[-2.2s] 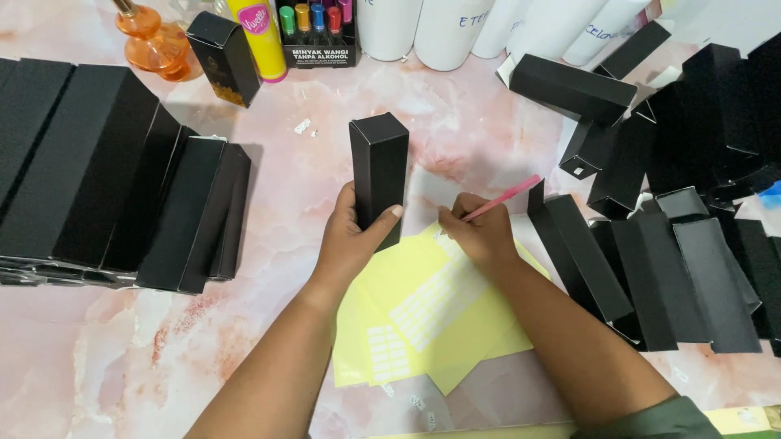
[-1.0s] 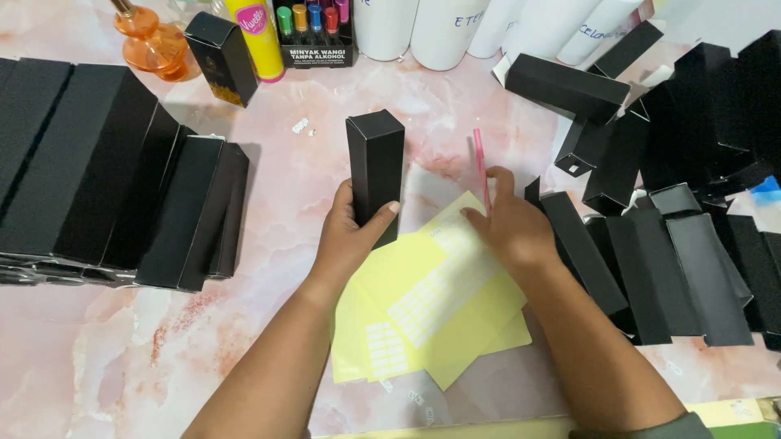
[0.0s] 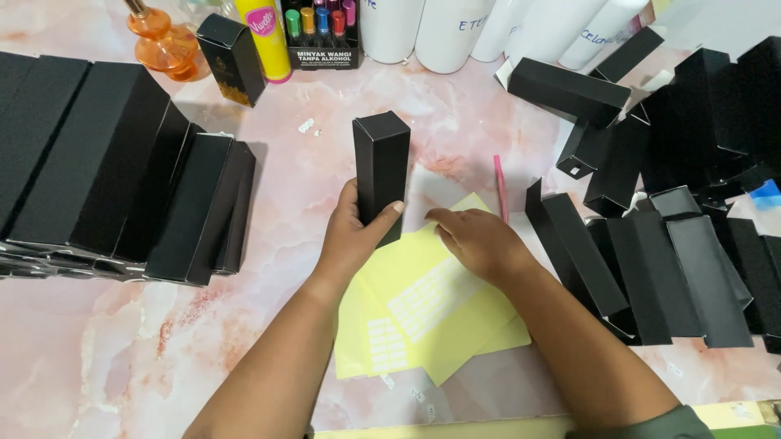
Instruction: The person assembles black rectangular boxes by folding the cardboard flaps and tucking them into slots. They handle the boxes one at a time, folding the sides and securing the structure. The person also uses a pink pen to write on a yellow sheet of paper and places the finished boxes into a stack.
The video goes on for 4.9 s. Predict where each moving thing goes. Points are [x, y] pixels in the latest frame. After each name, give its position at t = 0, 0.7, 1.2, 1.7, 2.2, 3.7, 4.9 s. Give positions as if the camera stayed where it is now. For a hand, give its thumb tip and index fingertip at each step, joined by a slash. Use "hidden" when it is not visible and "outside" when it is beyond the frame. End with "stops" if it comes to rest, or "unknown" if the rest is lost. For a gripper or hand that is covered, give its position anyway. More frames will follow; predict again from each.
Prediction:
black rectangular cardboard box: [382, 176] [383, 176] [365, 183] [414, 227] [414, 222] [418, 203] [387, 189]
small white sticker label: hidden hidden hidden hidden [439, 229] [419, 187] [417, 246]
left hand: [400, 205]/[381, 183] [399, 205]/[381, 183] [388, 198]/[355, 173] [423, 224]/[395, 173] [433, 243]/[424, 199] [396, 208]/[385, 187] [403, 210]/[393, 199]
right hand: [443, 231]/[432, 215] [446, 240]/[442, 228] [443, 243]/[446, 236] [465, 202]/[466, 198] [446, 225]/[444, 230] [423, 265]/[435, 196] [428, 237]/[437, 238]

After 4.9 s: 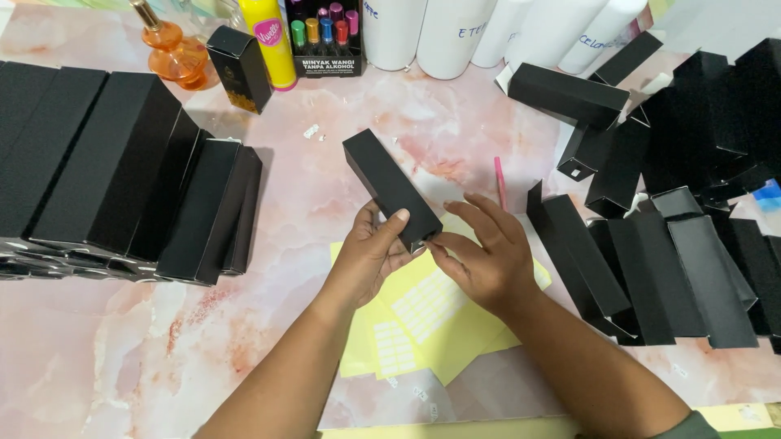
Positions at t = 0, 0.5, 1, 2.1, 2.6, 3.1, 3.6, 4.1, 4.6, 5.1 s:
black rectangular cardboard box: [390, 190] [425, 199] [481, 201] [187, 198] [195, 185] stops
black rectangular cardboard box: [582, 259] [582, 259] [582, 259] [582, 259] [582, 259] [582, 259] [582, 259] [582, 259] [580, 246] [456, 192]
small white sticker label: [420, 246] [436, 245] [449, 245] hidden hidden hidden hidden hidden hidden hidden
left hand: [406, 210]/[397, 201] [426, 234]/[415, 200] [453, 273]/[420, 195] [267, 290]/[172, 280] [265, 281]/[182, 261] [262, 285]/[180, 266] [438, 263]/[448, 250] [421, 221]/[421, 212] [547, 201]/[516, 180] [375, 176]/[366, 176]
right hand: [431, 236]/[439, 238] [474, 213]/[489, 170] [514, 168]/[523, 152] [225, 161]/[232, 112] [233, 158]/[248, 107] [229, 157]/[243, 114] outside [437, 264]/[435, 244] [566, 286]/[601, 247] [494, 217]/[551, 163]

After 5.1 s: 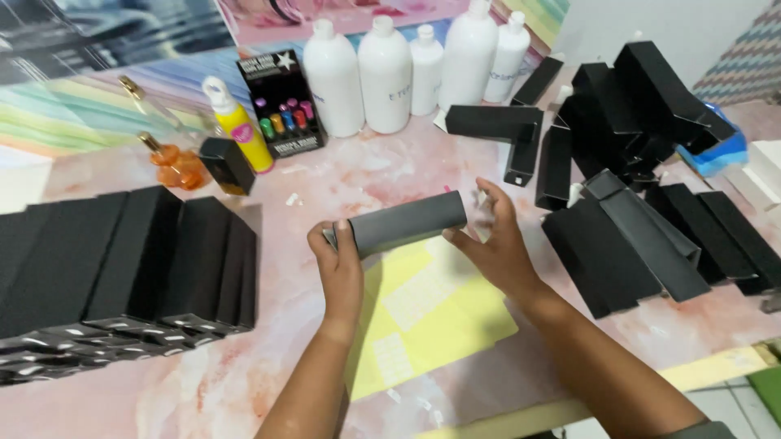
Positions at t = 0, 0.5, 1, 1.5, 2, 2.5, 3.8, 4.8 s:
black rectangular cardboard box: [400, 223] [407, 245] [405, 255] [420, 255] [415, 261] stops
left hand: [338, 226]/[333, 228] [348, 247]/[339, 253] [330, 266]/[334, 266] [363, 268]/[372, 260] [357, 269]/[373, 260] [353, 276]/[371, 261] [375, 254]/[390, 259] [414, 285]/[396, 248]
right hand: [444, 236]/[480, 183] [458, 239]/[472, 222] [468, 253]/[473, 235] [488, 253]/[494, 237] [493, 260]/[475, 250] [488, 267]/[482, 241] [468, 234]/[448, 244] [438, 261]/[442, 262]

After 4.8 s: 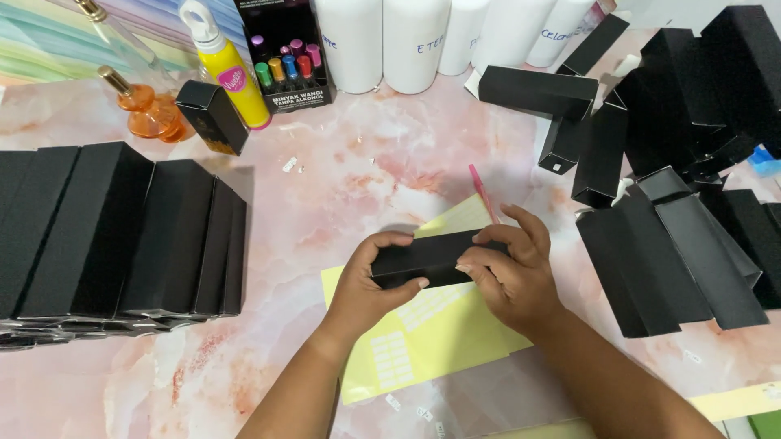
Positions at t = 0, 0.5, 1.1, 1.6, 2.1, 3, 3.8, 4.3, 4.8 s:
black rectangular cardboard box: [436, 260] [433, 259] [451, 260] [431, 252] [424, 250] [437, 249] [417, 261] [414, 261] [420, 254]
left hand: [428, 285]/[410, 239] [433, 285]/[384, 217] [430, 290]/[381, 216] [419, 277]/[350, 206] [390, 257]/[348, 212] [418, 272]/[396, 230] [385, 254]/[379, 232] [380, 253]/[376, 231] [383, 252]/[373, 222]
right hand: [459, 261]/[464, 261] [424, 271]/[431, 268] [410, 283]/[410, 278] [449, 266]/[453, 254] [459, 298]/[470, 232] [511, 250]/[495, 201] [483, 292]/[504, 270] [483, 295]/[490, 268] [493, 265]/[493, 222]

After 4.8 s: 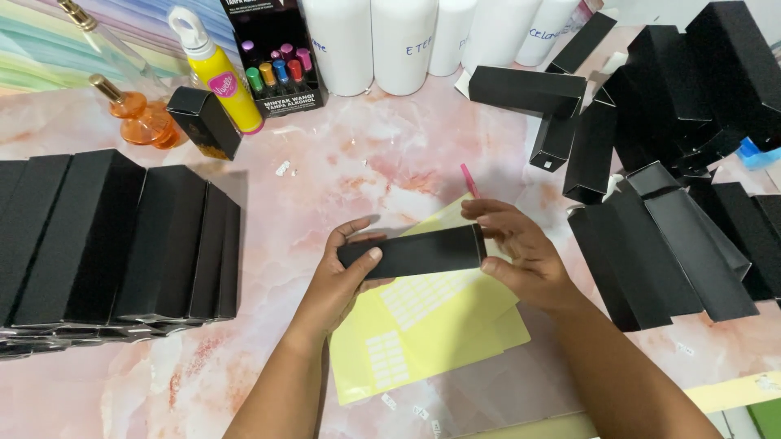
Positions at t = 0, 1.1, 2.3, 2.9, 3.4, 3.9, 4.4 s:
black rectangular cardboard box: [412, 252] [428, 262] [426, 256] [438, 266] [432, 265] [428, 262] [414, 255]
left hand: [376, 252]/[366, 222] [420, 290]/[391, 240] [407, 272]/[389, 237] [430, 310]/[411, 247] [415, 289]/[401, 265] [412, 278]/[389, 260] [402, 270]/[364, 220]
right hand: [484, 262]/[482, 219] [454, 255]/[460, 248] [470, 264]/[492, 198] [470, 235]/[477, 239] [500, 238]/[473, 214] [448, 270]/[466, 249] [438, 280]/[441, 240]

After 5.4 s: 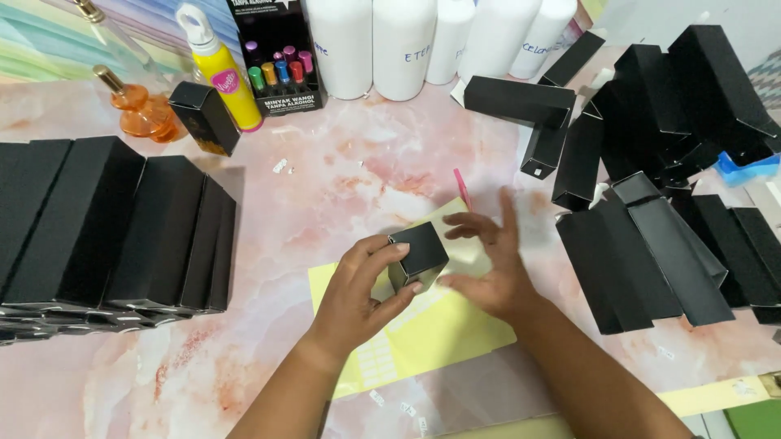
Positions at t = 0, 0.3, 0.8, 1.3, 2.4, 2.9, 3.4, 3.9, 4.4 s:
black rectangular cardboard box: [416, 256] [428, 262] [412, 280] [422, 268] [428, 254] [426, 252] [433, 246] [434, 246] [442, 251]
left hand: [412, 286]/[404, 241] [414, 287]/[414, 243] [432, 309]/[409, 273] [427, 297]/[394, 274] [421, 298]/[398, 216] [410, 292]/[416, 230] [401, 287]/[394, 221] [397, 292]/[396, 241] [399, 296]/[401, 232]
right hand: [436, 283]/[509, 188] [507, 230]/[580, 158] [530, 231]/[609, 156] [422, 302]/[430, 238] [435, 292]/[463, 226] [550, 201]/[612, 152] [445, 279]/[479, 212] [445, 281]/[473, 223] [445, 279]/[484, 229]

